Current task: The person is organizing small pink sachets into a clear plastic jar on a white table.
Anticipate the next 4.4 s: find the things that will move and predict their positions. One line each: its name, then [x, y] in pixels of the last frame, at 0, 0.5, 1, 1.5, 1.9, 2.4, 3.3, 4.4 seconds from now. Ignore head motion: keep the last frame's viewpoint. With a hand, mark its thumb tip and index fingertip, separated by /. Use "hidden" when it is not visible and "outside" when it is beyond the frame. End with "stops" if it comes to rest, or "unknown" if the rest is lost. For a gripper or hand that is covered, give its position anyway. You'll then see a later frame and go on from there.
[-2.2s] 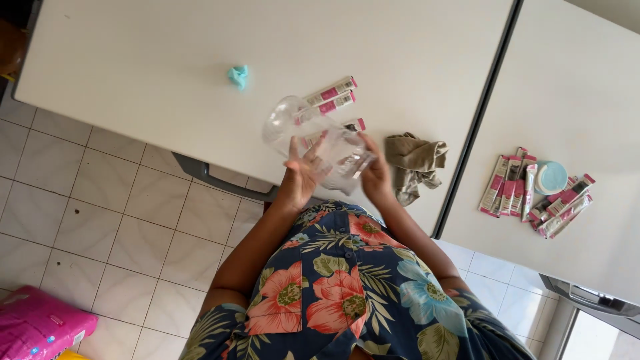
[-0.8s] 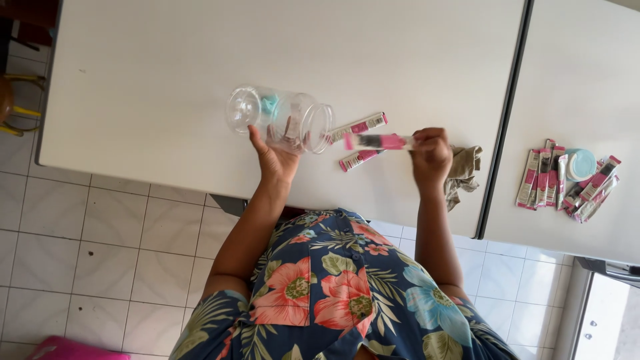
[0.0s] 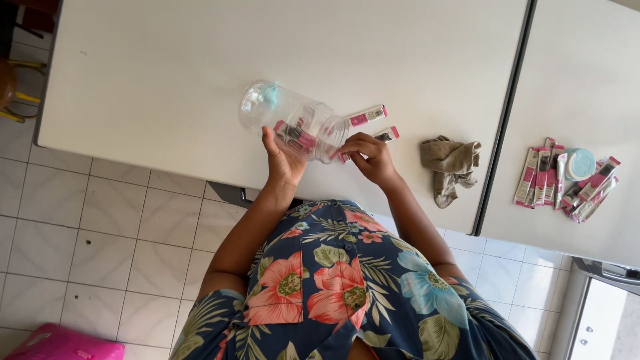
clear plastic jar: [293, 122] [297, 120] [295, 116] [316, 121] [300, 120] [333, 119] [382, 133] [419, 138]
pink sachet: [358, 119] [366, 126] [372, 127] [334, 136] hidden hidden hidden hidden
pink sachet: [560, 180] [560, 180] [560, 180] [560, 180] [560, 180] [560, 180] [532, 185] [459, 167]
left hand: [261, 124]/[281, 112] [263, 120]/[290, 109] [265, 120]/[289, 105] [287, 122]/[302, 110] [268, 121]/[284, 111] [309, 121]/[321, 112] [362, 124]/[375, 116] [396, 130]/[411, 129]
right hand: [345, 150]/[339, 152] [385, 129]/[385, 122] [405, 145]/[396, 146] [360, 160]/[356, 142] [399, 152]/[396, 148] [376, 163]/[370, 155] [514, 190]/[533, 181] [432, 195]/[442, 173]

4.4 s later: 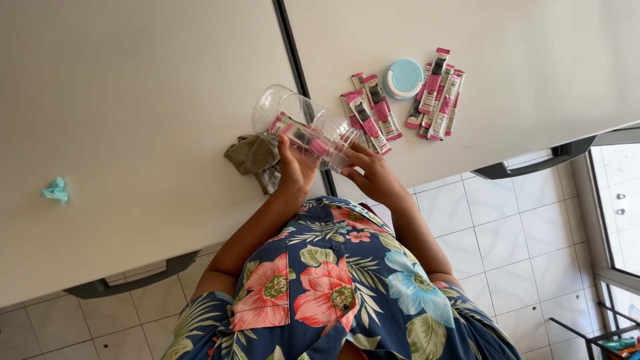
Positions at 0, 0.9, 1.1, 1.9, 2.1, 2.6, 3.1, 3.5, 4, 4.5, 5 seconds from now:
clear plastic jar: [305, 128] [288, 125] [306, 133] [285, 130] [302, 132] [299, 134] [299, 130] [302, 132] [296, 130] [299, 133] [287, 131]
pink sachet: [381, 106] [369, 159] [327, 152] hidden hidden hidden hidden hidden hidden hidden hidden
pink sachet: [369, 123] [369, 123] [369, 123] [368, 161] [333, 160] hidden hidden hidden hidden hidden hidden
pink sachet: hidden hidden hidden [340, 129] [340, 129] [342, 132] [357, 166] hidden hidden hidden hidden
pink sachet: hidden hidden hidden [358, 127] [358, 127] [358, 127] [358, 127] [364, 127] [364, 164] hidden hidden
pink sachet: hidden [361, 110] [361, 110] [361, 110] [361, 110] [361, 110] [361, 110] [361, 110] [361, 110] [361, 110] [363, 157]
left hand: [278, 133]/[297, 123] [261, 132]/[278, 117] [278, 136]/[297, 123] [257, 140]/[273, 124] [278, 141]/[292, 127] [271, 139]/[290, 124] [275, 134]/[289, 123] [275, 135]/[291, 122] [269, 135]/[286, 120] [271, 137]/[288, 123] [257, 137]/[273, 123]
right hand: [340, 171]/[337, 147] [391, 169]/[390, 160] [347, 175]/[351, 148] [390, 173]/[385, 170] [351, 174]/[351, 163] [355, 154]/[358, 147] [385, 175]/[377, 169] [365, 154]/[376, 135] [382, 174]/[379, 173] [368, 152]/[383, 135] [396, 174]/[398, 167]

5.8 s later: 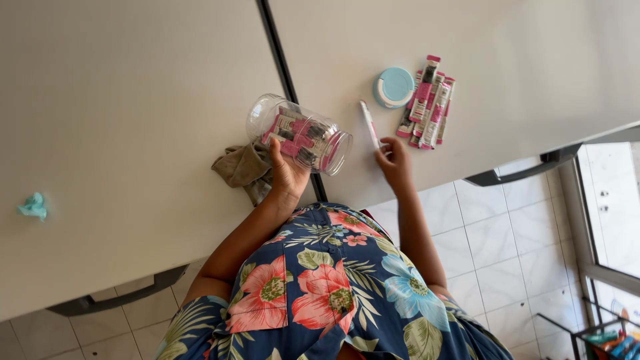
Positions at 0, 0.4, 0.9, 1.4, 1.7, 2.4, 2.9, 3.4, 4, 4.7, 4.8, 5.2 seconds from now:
clear plastic jar: [299, 134] [297, 131] [309, 133] [307, 133] [286, 129] [322, 133] [305, 127] [317, 130] [297, 130] [316, 132] [317, 132] [308, 129]
pink sachet: [371, 128] [351, 164] hidden hidden hidden hidden hidden hidden hidden hidden hidden hidden
pink sachet: [424, 88] [424, 88] [424, 88] [442, 93] [395, 137] hidden hidden hidden hidden hidden hidden hidden
pink sachet: [435, 114] [435, 114] [435, 114] [435, 114] [435, 114] [453, 117] [430, 142] hidden hidden hidden hidden hidden
pink sachet: hidden hidden hidden hidden [437, 106] [437, 106] [437, 106] [437, 106] [416, 136] hidden hidden hidden
pink sachet: hidden hidden hidden hidden hidden hidden hidden [440, 119] [440, 119] [444, 126] [444, 124] [392, 151]
left hand: [270, 134]/[286, 122] [270, 134]/[289, 122] [283, 133]/[301, 122] [278, 132]/[299, 120] [255, 136]/[274, 119] [295, 131]/[312, 122] [275, 127]/[294, 116] [286, 127]/[307, 118] [264, 129]/[291, 118] [288, 127]/[309, 120] [289, 127]/[309, 122] [278, 128]/[298, 118]
right hand: [377, 151]/[382, 140] [370, 178]/[374, 163] [422, 121]/[442, 117] [437, 119]/[438, 122] [418, 162]/[418, 159] [424, 139]/[449, 138] [431, 152]/[436, 155] [423, 147]/[422, 149] [430, 148]/[433, 148] [431, 147]/[453, 142] [437, 149]/[454, 141] [399, 162]/[402, 157]

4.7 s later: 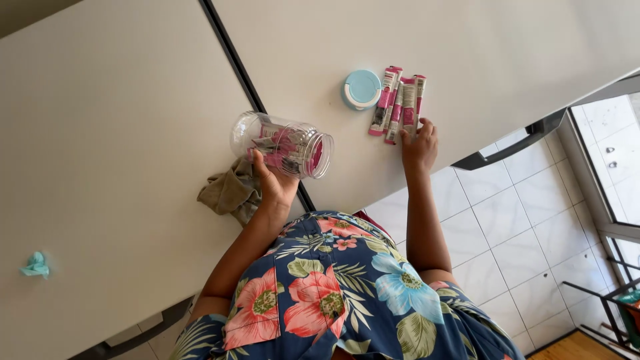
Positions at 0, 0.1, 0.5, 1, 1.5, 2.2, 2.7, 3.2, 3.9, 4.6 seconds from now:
clear plastic jar: [282, 144] [283, 145] [264, 149] [282, 148] [262, 152] [271, 151] [265, 153] [264, 156] [220, 169] [226, 184]
pink sachet: [408, 108] [409, 106] [358, 146] hidden hidden hidden hidden hidden hidden hidden
pink sachet: [417, 102] [417, 102] [417, 102] [419, 108] [417, 116] hidden hidden hidden hidden hidden
small bunch of pink sachets: [388, 103] [388, 103] [388, 103] [388, 103] [388, 103] [388, 103] [399, 95] [387, 89] [358, 131] hidden
left hand: [251, 147]/[273, 135] [252, 147]/[273, 136] [242, 150]/[262, 135] [252, 150]/[269, 140] [244, 150]/[263, 136] [253, 152]/[270, 139] [252, 152]/[269, 139] [251, 151]/[270, 139] [232, 160]/[251, 141] [252, 163]/[273, 147]
right hand: [402, 132]/[422, 121] [409, 132]/[423, 120] [369, 155]/[370, 149] [409, 123]/[420, 115] [419, 140]/[419, 125] [385, 125]/[407, 115] [402, 122]/[407, 114] [391, 112]/[403, 88] [367, 153]/[368, 144] [320, 183]/[311, 160]

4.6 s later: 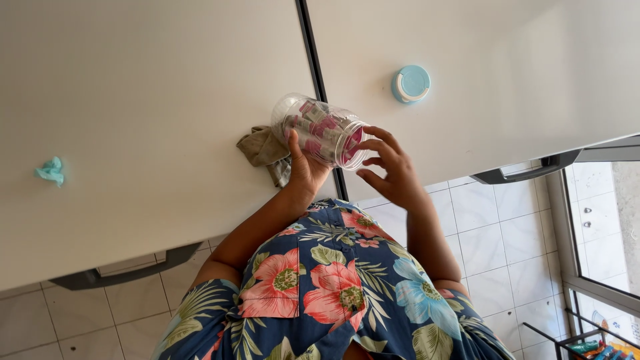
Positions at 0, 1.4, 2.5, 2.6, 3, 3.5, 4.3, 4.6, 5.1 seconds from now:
clear plastic jar: [320, 131] [200, 128] [164, 165] stops
light blue jar lid: [411, 84] [296, 155] [305, 151] [304, 145] [315, 161] [301, 154] [252, 173] [250, 167] [284, 196]
khaki cloth: [265, 151] [265, 151] [314, 147] [303, 148] [307, 135] [301, 150] [275, 164] [292, 153] [235, 201]
left hand: [291, 128]/[314, 120] [203, 147]/[250, 132] [285, 141]/[297, 131] [297, 146]/[308, 138] [309, 140]/[327, 132] [289, 149]/[285, 146] [251, 181]/[240, 154] [244, 172]/[236, 148] [306, 215]/[277, 177]
right hand: [357, 170]/[357, 144] [286, 170]/[298, 139] [337, 140]/[324, 131] [313, 161]/[308, 149] [325, 136]/[317, 130] [316, 149]/[312, 134] [290, 158]/[277, 161] [301, 152]/[294, 142] [299, 224]/[265, 172]

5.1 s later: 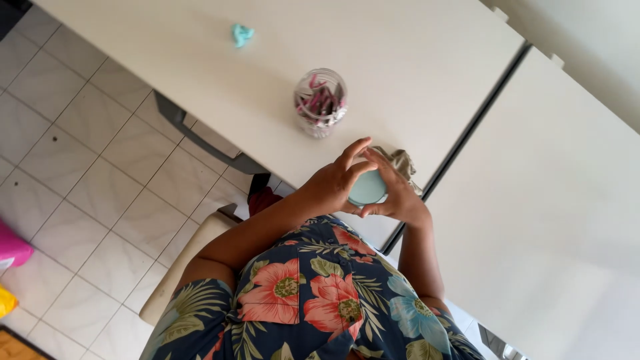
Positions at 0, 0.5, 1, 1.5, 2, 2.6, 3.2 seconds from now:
clear plastic jar: [320, 103] [336, 133] [349, 192] [277, 173] [228, 163] [198, 195] [155, 171]
light blue jar lid: [367, 185] [351, 127] [387, 176] [304, 127] [264, 115] [226, 171] [179, 152]
left hand: [363, 211]/[375, 166] [352, 166]/[327, 108] [364, 211]/[370, 150] [300, 188]/[289, 125] [254, 187]/[255, 114] [238, 218]/[200, 163] [209, 198]/[164, 150]
right hand: [360, 217]/[367, 153] [336, 146]/[355, 105] [381, 196]/[395, 153] [327, 150]/[322, 85] [281, 144]/[269, 76] [231, 202]/[225, 140] [185, 176]/[185, 129]

